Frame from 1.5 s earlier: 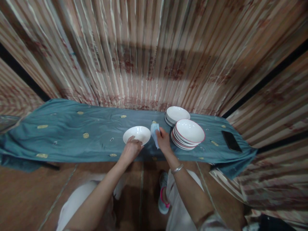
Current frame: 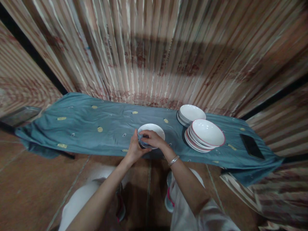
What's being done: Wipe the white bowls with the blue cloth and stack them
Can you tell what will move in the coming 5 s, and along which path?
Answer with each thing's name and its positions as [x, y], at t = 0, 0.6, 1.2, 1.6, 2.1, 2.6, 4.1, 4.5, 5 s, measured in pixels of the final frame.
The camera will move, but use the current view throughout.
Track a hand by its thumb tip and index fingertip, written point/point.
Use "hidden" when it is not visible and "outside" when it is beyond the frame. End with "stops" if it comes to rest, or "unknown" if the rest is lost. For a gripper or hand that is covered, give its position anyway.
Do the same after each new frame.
light blue cloth: [141, 139] [158, 136] [143, 129] [154, 126] [150, 140] [144, 134] [162, 145] [162, 145] [164, 142]
right hand: [142, 139]/[137, 136] [153, 137]/[150, 137] [141, 134]/[136, 129] [153, 132]/[150, 126] [153, 141]/[153, 143] [145, 138]/[142, 132] [162, 137]/[166, 144] [161, 136]/[163, 144] [165, 133]/[167, 142]

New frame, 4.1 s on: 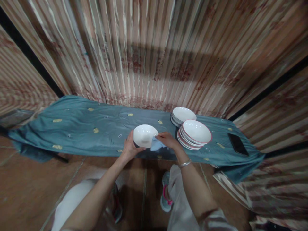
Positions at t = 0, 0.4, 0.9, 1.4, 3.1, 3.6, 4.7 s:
white bowl: [145, 136] [146, 136] [147, 132] [183, 121] [200, 128] stops
light blue cloth: [156, 144] [157, 145] [158, 141] [198, 134] [217, 146] [172, 154] [156, 135]
left hand: [145, 148]/[134, 129] [145, 147]/[134, 129] [147, 143]/[133, 124] [184, 137]/[166, 109] [202, 141]/[187, 117] [165, 136]/[157, 125] [151, 139]/[151, 133]
right hand: [156, 137]/[160, 143] [155, 137]/[157, 144] [159, 133]/[161, 141] [200, 125]/[202, 136] [218, 134]/[226, 146] [172, 142]/[175, 152] [159, 146]/[155, 144]

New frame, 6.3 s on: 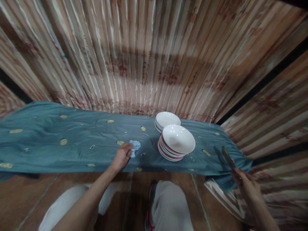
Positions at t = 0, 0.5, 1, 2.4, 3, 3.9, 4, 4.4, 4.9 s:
light blue cloth: [134, 148] [126, 151] [128, 147] stops
black smartphone: [231, 162] [180, 182] [112, 149] stops
left hand: [131, 150]/[134, 151] [132, 152]/[135, 144] [101, 142]/[117, 138] [108, 140]/[121, 143] [106, 140]/[119, 142] stops
right hand: [236, 166]/[236, 166] [196, 208]/[186, 176] [116, 160]/[128, 144] [118, 161]/[118, 155] [122, 156]/[119, 157] [121, 156]/[118, 158] [121, 156]/[118, 158] [120, 156]/[117, 158] [122, 155]/[120, 160]

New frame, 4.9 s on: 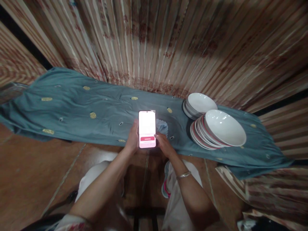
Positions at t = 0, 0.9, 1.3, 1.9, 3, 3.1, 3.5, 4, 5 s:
black smartphone: [147, 129] [155, 137] [155, 137] [149, 132] [149, 130] [149, 130] [149, 130] [151, 130] [145, 128]
left hand: [137, 118]/[148, 122] [147, 124]/[156, 129] [147, 125]/[156, 129] [138, 121]/[152, 122] [138, 119]/[149, 124] [138, 119]/[149, 124] [139, 119]/[149, 122] [140, 118]/[151, 121] [131, 115]/[146, 119]
right hand: [153, 134]/[149, 138] [163, 127]/[158, 129] unknown

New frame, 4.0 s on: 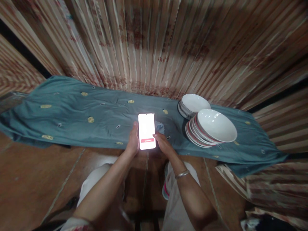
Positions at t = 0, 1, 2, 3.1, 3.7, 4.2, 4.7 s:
black smartphone: [147, 131] [141, 130] [140, 131] [140, 132] [146, 135] stops
left hand: [136, 120]/[147, 122] [127, 118]/[142, 120] [125, 119]/[141, 121] [124, 119]/[141, 122] [136, 127]/[145, 128] [132, 124]/[145, 129] [132, 125]/[146, 128]
right hand: [153, 134]/[149, 136] [148, 144]/[143, 141] [145, 144]/[140, 141] [145, 144]/[141, 142] [143, 139]/[143, 133] [148, 135]/[144, 134] [150, 136]/[147, 139]

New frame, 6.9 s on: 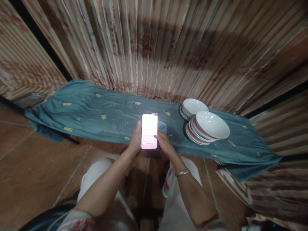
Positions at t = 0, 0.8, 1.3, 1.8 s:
right hand: [153, 135]/[149, 132] [160, 130]/[156, 130] stops

